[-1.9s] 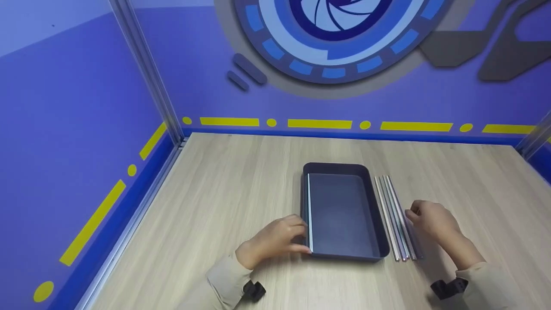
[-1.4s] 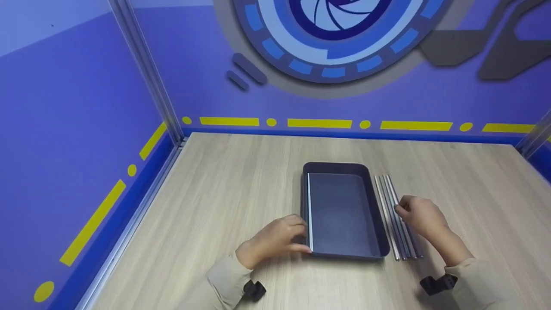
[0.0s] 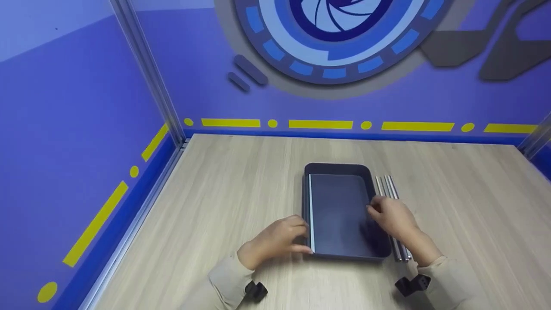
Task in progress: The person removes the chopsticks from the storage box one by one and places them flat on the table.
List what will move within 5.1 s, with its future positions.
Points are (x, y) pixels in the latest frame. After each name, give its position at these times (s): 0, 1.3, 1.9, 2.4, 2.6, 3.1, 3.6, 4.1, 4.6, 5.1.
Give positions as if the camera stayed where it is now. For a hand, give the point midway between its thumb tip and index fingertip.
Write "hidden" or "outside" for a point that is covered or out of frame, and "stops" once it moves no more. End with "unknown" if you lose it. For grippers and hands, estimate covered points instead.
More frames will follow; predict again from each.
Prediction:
right hand: (372, 212) (339, 220) (328, 223) (320, 224) (319, 225) (317, 227) (317, 227) (318, 227) (319, 226) (325, 223)

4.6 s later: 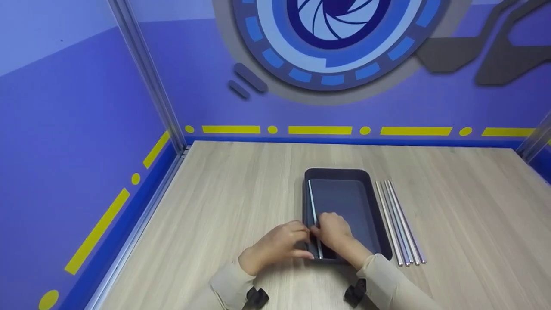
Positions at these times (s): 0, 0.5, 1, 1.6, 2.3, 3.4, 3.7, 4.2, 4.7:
light blue chopstick: (315, 219) (319, 215) (328, 208) (338, 205) (353, 203) (371, 204) (375, 205) (385, 208) (393, 212)
right hand: (320, 231) (325, 229) (334, 222) (345, 220) (362, 218) (377, 218) (381, 218) (390, 221) (398, 226)

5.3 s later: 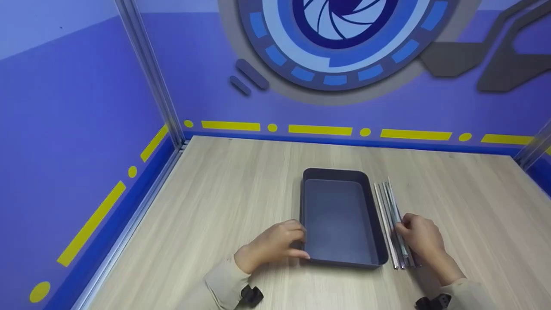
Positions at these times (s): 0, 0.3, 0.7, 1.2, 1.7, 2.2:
light blue chopstick: (397, 217) (401, 218) (405, 220) (408, 220) stops
right hand: (401, 231) (406, 232) (410, 232) (414, 233) (417, 236) (417, 237)

